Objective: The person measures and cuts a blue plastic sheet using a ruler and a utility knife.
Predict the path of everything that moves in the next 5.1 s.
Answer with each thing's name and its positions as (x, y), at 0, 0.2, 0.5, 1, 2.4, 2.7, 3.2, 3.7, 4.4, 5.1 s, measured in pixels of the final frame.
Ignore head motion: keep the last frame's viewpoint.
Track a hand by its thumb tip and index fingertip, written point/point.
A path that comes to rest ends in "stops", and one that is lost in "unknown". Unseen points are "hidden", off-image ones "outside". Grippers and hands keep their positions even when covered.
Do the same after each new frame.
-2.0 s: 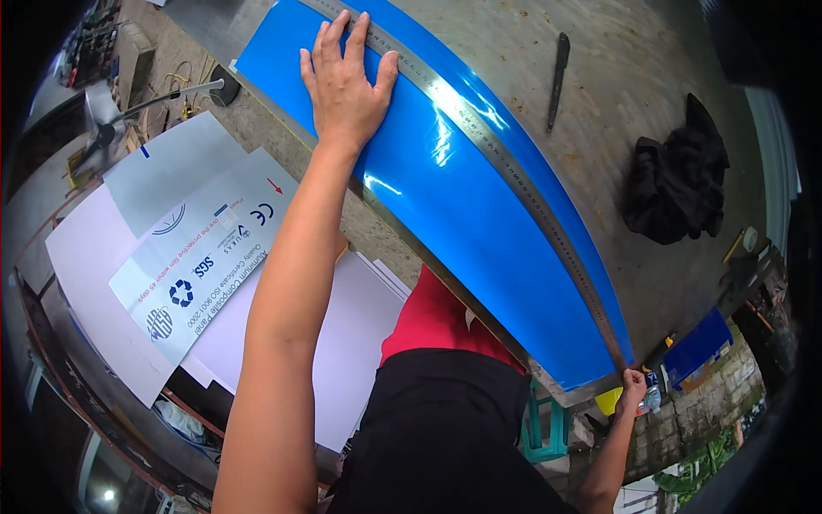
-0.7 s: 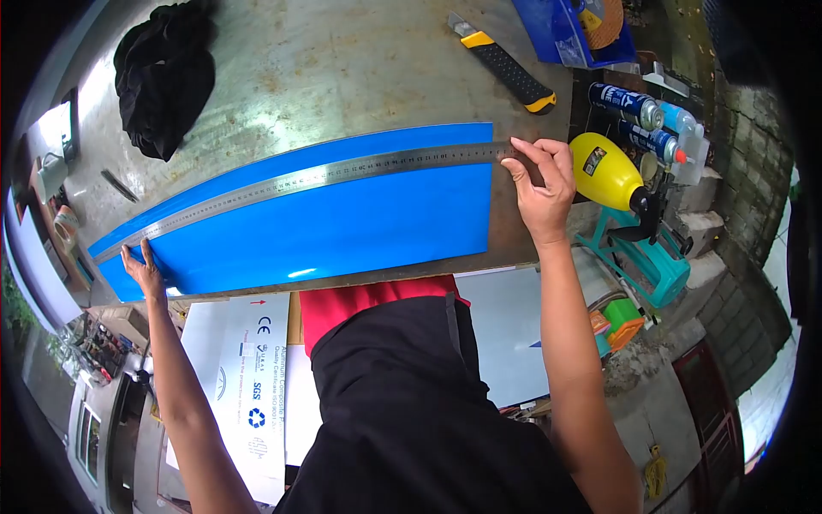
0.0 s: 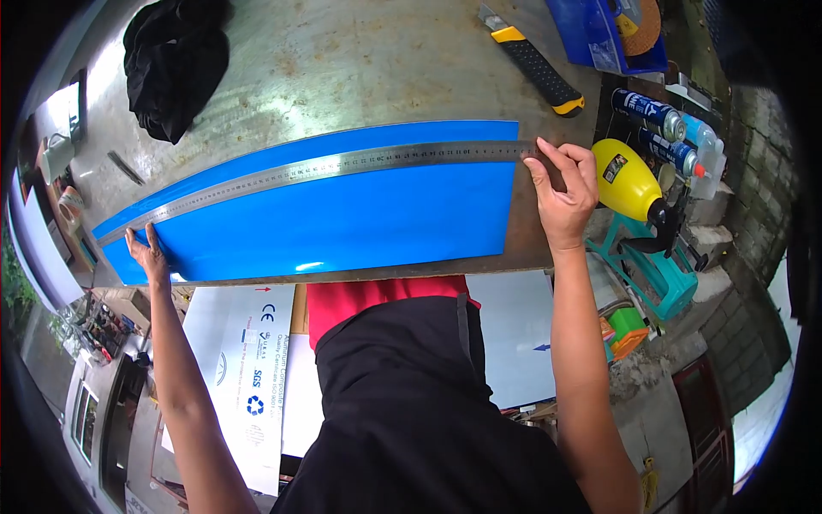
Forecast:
long steel ruler: (302, 171) (302, 171) (303, 169) (301, 170) (281, 132) (214, 170) (221, 171) (220, 172) (175, 207) (130, 237)
black and yellow utility knife: (537, 67) (537, 67) (537, 67) (537, 67) (537, 67) (537, 67) (537, 67) (537, 67) (537, 67) outside
right hand: (528, 162)/(540, 143) (527, 162)/(540, 142) (527, 161)/(541, 143) (528, 161)/(540, 143) (575, 129)/(587, 132) (572, 130)/(585, 134) (574, 132)/(588, 136) (572, 132)/(587, 137) (562, 105)/(588, 64) (272, 31)/outside

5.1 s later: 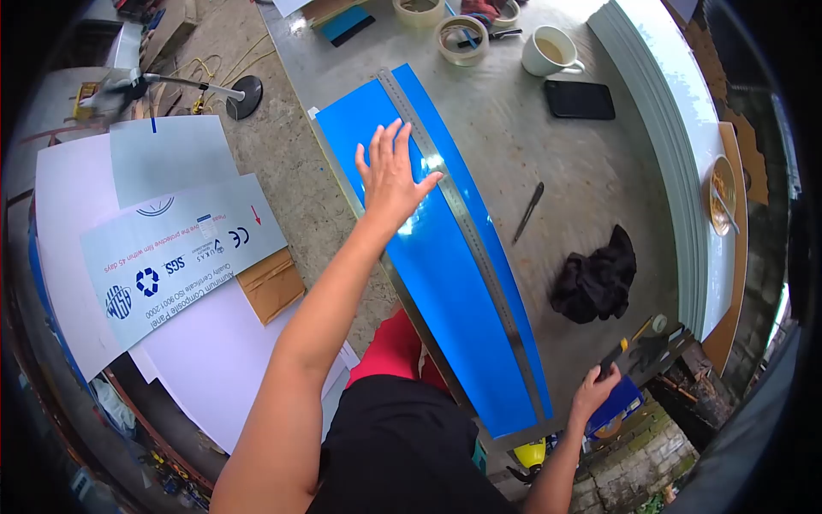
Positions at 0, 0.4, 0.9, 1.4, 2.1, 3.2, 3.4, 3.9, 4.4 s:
long steel ruler: (462, 221) (443, 182) (423, 153) (420, 151) (420, 142) (465, 224) (470, 237) (480, 262) (494, 292)
black and yellow utility knife: (611, 360) (474, 169) (416, 115) (415, 115) (415, 118) (485, 249) (484, 246) (494, 267) (525, 348)
left hand: (437, 177)/(405, 126) (432, 169)/(402, 106) (418, 164)/(401, 106) (419, 165)/(401, 105) (414, 159)/(402, 106) (437, 174)/(409, 125) (472, 261)/(455, 214) (486, 288)/(466, 238) (487, 283)/(464, 237)
right hand: (595, 368)/(611, 363) (471, 191)/(484, 150) (427, 141)/(419, 98) (423, 140)/(419, 100) (425, 145)/(419, 102) (495, 286)/(490, 242) (493, 286)/(491, 242) (501, 304)/(501, 266) (529, 374)/(530, 347)

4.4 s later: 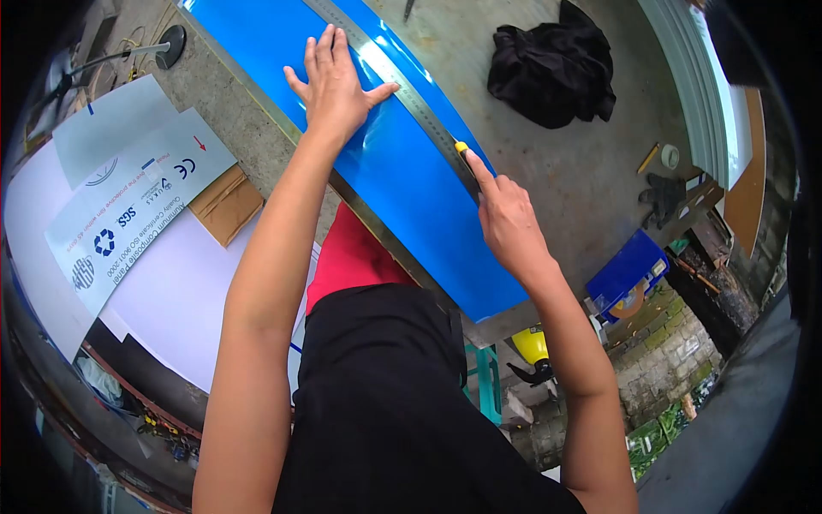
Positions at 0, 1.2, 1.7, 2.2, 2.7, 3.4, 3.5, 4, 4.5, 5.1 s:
long steel ruler: (405, 93) (448, 144) (447, 143) (456, 157) (464, 168) (467, 170) (469, 173) (480, 186) (473, 176) (441, 137)
black and yellow utility knife: (466, 158) (524, 252) (526, 250) (540, 277) (545, 290) (550, 300) (551, 301) (584, 264) stops
left hand: (393, 85)/(337, 30) (462, 189)/(431, 134) (488, 294)/(517, 264) (484, 295)/(516, 264) stops
right hand: (488, 204)/(474, 155) (540, 285)/(532, 251) (539, 281)/(536, 250) (552, 308)/(549, 278) (557, 320)/(553, 293) (560, 330)/(560, 303) (561, 330)/(560, 304) (570, 285)/(595, 265) (538, 297)/(555, 288) (533, 293)/(545, 288)

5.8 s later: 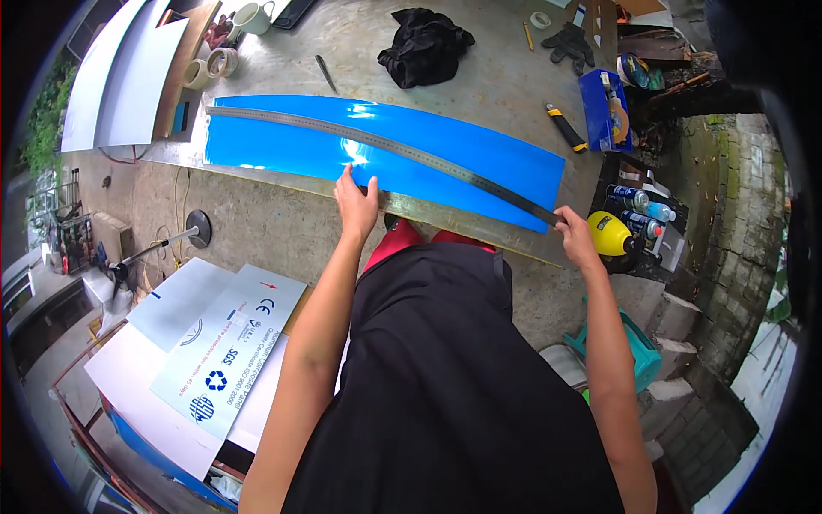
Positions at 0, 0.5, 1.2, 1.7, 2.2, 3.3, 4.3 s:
long steel ruler: (383, 143) (352, 155) (378, 170) (386, 171) (419, 178) (444, 184) (442, 182)
left hand: (380, 180)/(348, 160) (326, 145)/(328, 141) (345, 167)/(339, 165) (347, 174)/(347, 179) (388, 181)/(363, 155) stops
right hand: (558, 225)/(557, 215) (556, 246)/(554, 238) (560, 217)/(559, 206) (554, 216)/(558, 202) stops

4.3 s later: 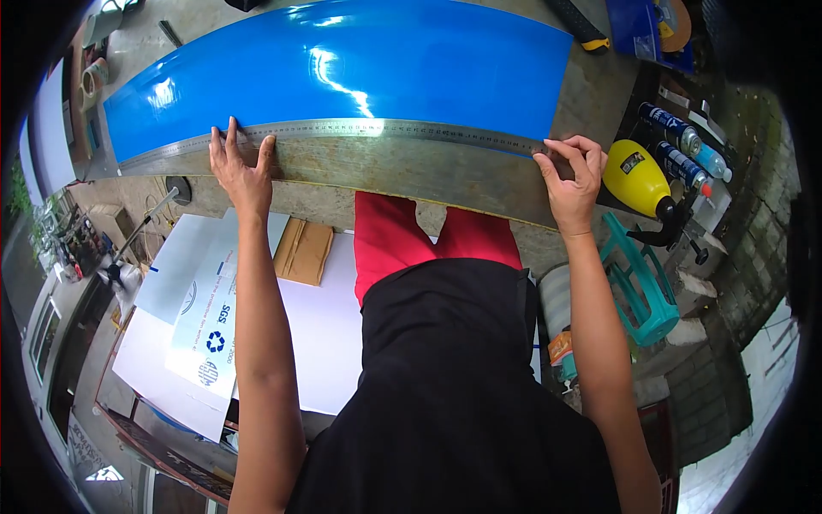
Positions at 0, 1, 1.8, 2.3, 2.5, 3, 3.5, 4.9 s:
long steel ruler: (337, 127) (272, 117) (244, 121) (317, 101) (315, 103) (312, 104) (248, 127) (367, 124)
right hand: (537, 158)/(547, 145) (560, 142)/(570, 141) (570, 140)/(584, 143) (571, 142)/(586, 144) (572, 143)/(586, 144) (572, 143)/(584, 145) (570, 144)/(582, 142) (539, 158)/(550, 146)

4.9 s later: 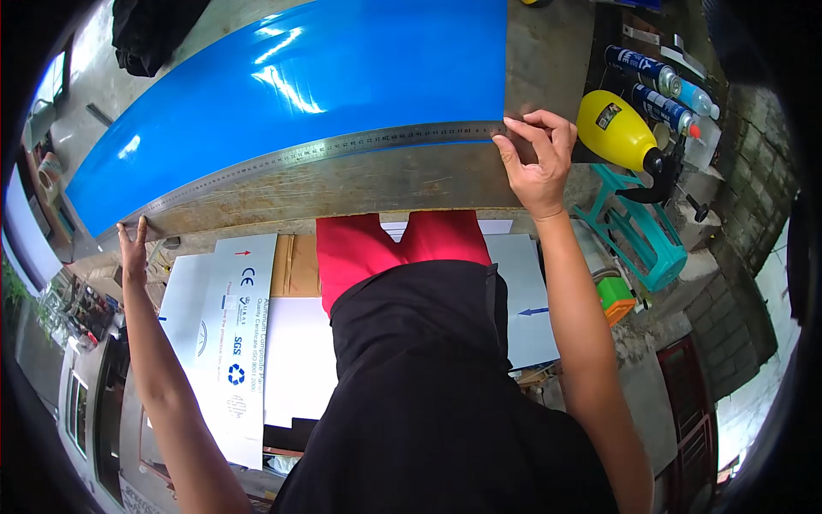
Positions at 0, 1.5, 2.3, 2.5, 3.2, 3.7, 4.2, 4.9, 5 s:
long steel ruler: (302, 153) (293, 155) (198, 184) (197, 177) (204, 165) (197, 169) (168, 195) (139, 224) (127, 236)
black and yellow utility knife: (529, 3) (529, 3) (529, 3) (529, 3) (529, 3) (529, 3) outside outside outside
right hand: (498, 139)/(507, 124) (499, 136)/(512, 122) (516, 117)/(532, 114) (526, 115)/(542, 114) (539, 111)/(552, 110) (533, 112)/(546, 109) outside outside (232, 29)/outside

